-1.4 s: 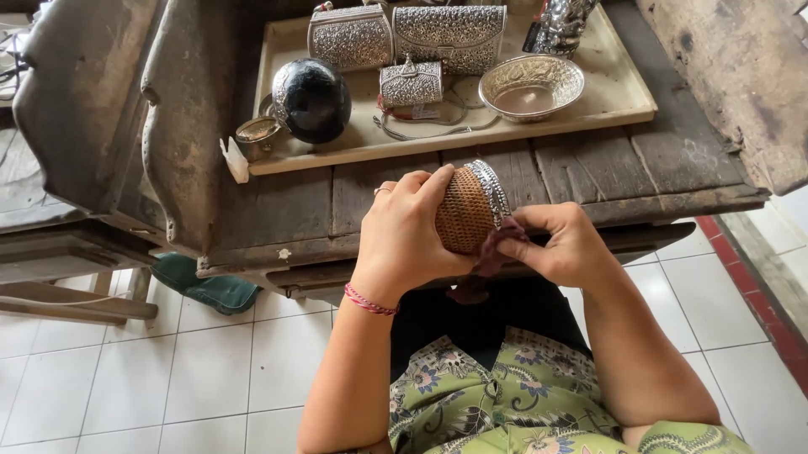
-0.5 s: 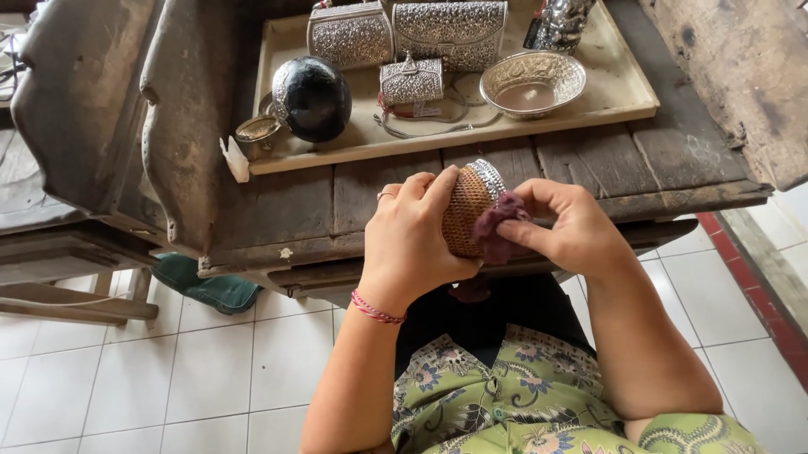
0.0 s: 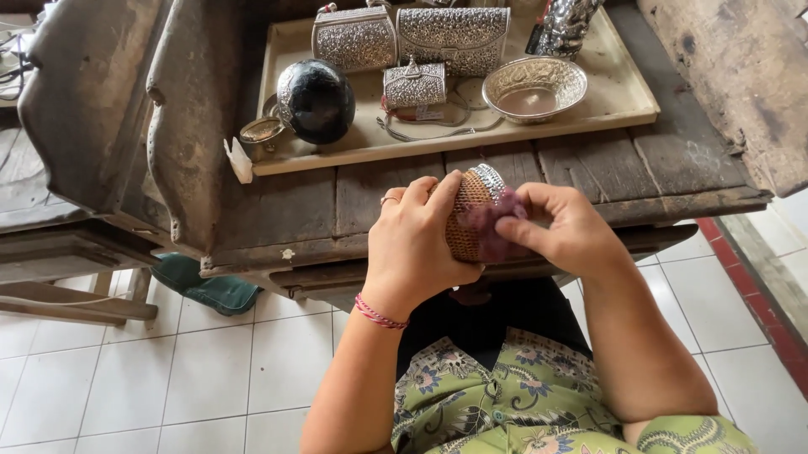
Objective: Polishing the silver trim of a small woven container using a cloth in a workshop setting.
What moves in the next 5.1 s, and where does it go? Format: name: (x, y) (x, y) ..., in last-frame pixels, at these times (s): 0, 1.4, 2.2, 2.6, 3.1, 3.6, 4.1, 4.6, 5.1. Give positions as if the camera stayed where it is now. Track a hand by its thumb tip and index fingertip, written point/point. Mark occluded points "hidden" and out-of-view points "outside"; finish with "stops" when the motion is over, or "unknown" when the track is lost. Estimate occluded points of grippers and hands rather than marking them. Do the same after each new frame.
maroon polishing cloth: (499, 224) (489, 217) (483, 225) (505, 216) (499, 210) (503, 193) (535, 193) (509, 192) (509, 207)
left hand: (471, 272)/(456, 177) (474, 272)/(455, 177) (475, 263)/(453, 171) stops
right hand: (491, 228)/(506, 226) (494, 218)/(509, 237) (506, 228)/(504, 217) (505, 224)/(520, 231) (499, 213)/(515, 203) (494, 186)/(508, 193) (529, 193)/(547, 191) (498, 194)/(505, 196) (499, 214)/(500, 213)

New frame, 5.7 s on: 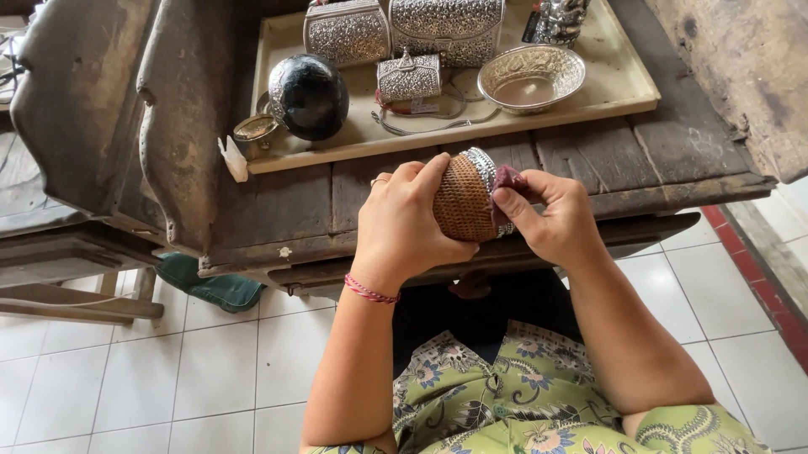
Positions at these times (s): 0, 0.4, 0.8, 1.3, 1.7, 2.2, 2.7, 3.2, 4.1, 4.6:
maroon polishing cloth: (508, 187) (526, 207) (504, 200) (511, 196) (510, 211) (512, 209) (518, 207) (507, 192) (504, 199) (504, 207)
left hand: (472, 252)/(445, 159) (469, 247)/(441, 155) (468, 247)/(441, 156) (465, 254)/(446, 158) (459, 256)/(443, 158) stops
right hand: (493, 190)/(495, 204) (516, 213)/(516, 209) (493, 203)/(508, 218) (499, 197)/(504, 213) (488, 223)/(501, 226) (492, 222)/(504, 221) (487, 219)/(505, 203) (488, 196)/(514, 179) (491, 213)/(502, 167) (480, 228)/(494, 168)

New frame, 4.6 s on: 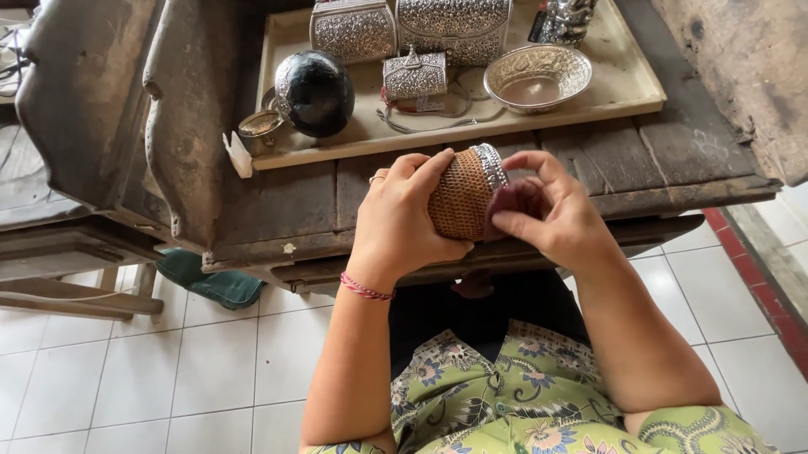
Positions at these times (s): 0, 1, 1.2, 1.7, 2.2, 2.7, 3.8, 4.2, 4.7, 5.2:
maroon polishing cloth: (511, 206) (504, 210) (527, 229) (522, 236) (516, 239) (523, 226) (523, 222) (508, 202) (502, 194) (528, 185)
left hand: (461, 250)/(449, 154) (461, 250)/(452, 153) (461, 251)/(453, 153) (461, 247)/(451, 149) (475, 265)/(455, 164) (469, 251)/(458, 152) stops
right hand: (487, 226)/(502, 166) (490, 203)/(506, 219) (506, 225)/(505, 221) (500, 240)/(497, 225) (503, 237)/(501, 224) (494, 219)/(506, 222) (503, 218)/(498, 199) (496, 198)/(523, 226) (500, 189)/(520, 219) (516, 176)/(519, 168)

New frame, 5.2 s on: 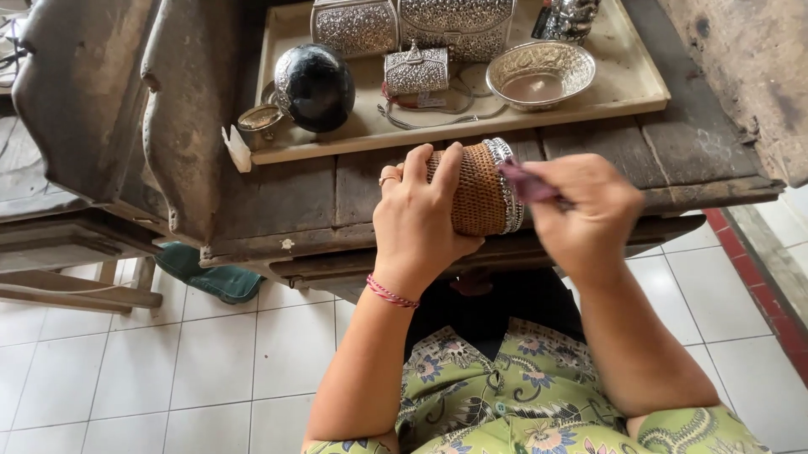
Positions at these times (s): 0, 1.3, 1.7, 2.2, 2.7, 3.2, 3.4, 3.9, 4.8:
maroon polishing cloth: (528, 184) (502, 206) (500, 186) (502, 186) (501, 200) (501, 203) (506, 213) (501, 212) (498, 213)
right hand: (515, 175)/(518, 167) (508, 198)/(526, 190) (502, 174)/(524, 164) (508, 175)/(531, 149) (502, 189)/(528, 149) (502, 191)/(527, 153) (500, 213)/(528, 155) (495, 211)/(515, 159) (502, 201)/(510, 221)

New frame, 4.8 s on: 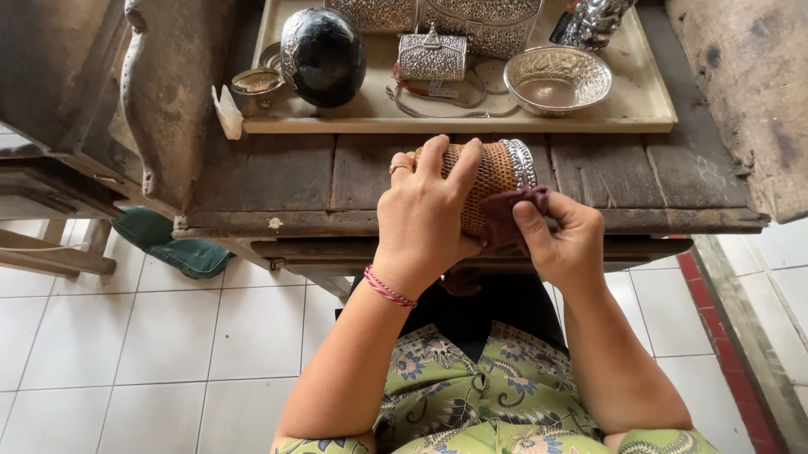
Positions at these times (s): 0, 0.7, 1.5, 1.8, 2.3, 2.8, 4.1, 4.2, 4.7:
woven container with silver trim: (484, 188) (483, 188) (484, 188) (485, 187) (484, 186) (482, 186) (483, 183) (483, 179) (486, 204)
maroon polishing cloth: (509, 216) (514, 227) (513, 220) (516, 223) (513, 211) (506, 205) (513, 231) (513, 231) (522, 239)
left hand: (469, 247)/(472, 145) (470, 246)/(470, 142) (469, 246)/(470, 144) (472, 245)/(470, 143) (471, 244)/(473, 145) (471, 246)/(471, 143) (472, 242)/(473, 136) (471, 240)/(470, 133) (484, 266)/(472, 163)
right hand: (515, 204)/(520, 226) (507, 222)/(511, 226) (516, 213)/(519, 214) (510, 219)/(509, 219) (507, 209)/(505, 213) (513, 198)/(513, 215) (505, 226)/(505, 219) (509, 229)/(506, 217) (527, 235)/(520, 220)

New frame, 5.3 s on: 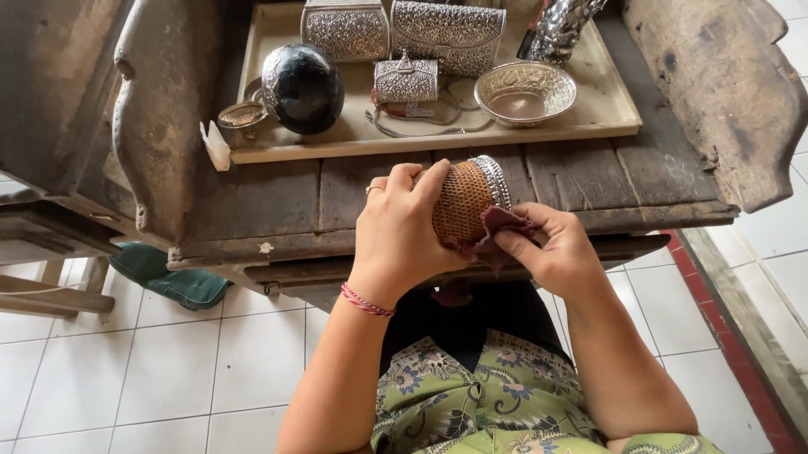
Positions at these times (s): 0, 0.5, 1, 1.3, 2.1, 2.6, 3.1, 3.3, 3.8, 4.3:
maroon polishing cloth: (500, 233) (499, 240) (499, 236) (486, 216) (493, 212) (490, 213) (520, 188) (511, 174) (495, 209) (500, 206)
left hand: (467, 260)/(444, 166) (462, 258)/(444, 165) (461, 257)/(444, 164) (464, 255)/(442, 162) (466, 260)/(441, 165) (467, 254)/(440, 161) (464, 246)/(440, 158) (465, 246)/(439, 155) (462, 248)/(442, 158) (466, 242)/(440, 154)
right hand: (488, 237)/(489, 231) (494, 247)/(490, 226) (492, 243)/(488, 229) (484, 212)/(492, 218) (490, 212)/(496, 218) (488, 214)/(493, 215) (534, 184)/(529, 189) (517, 181)/(516, 171) (491, 197)/(504, 207) (492, 210)/(496, 218)

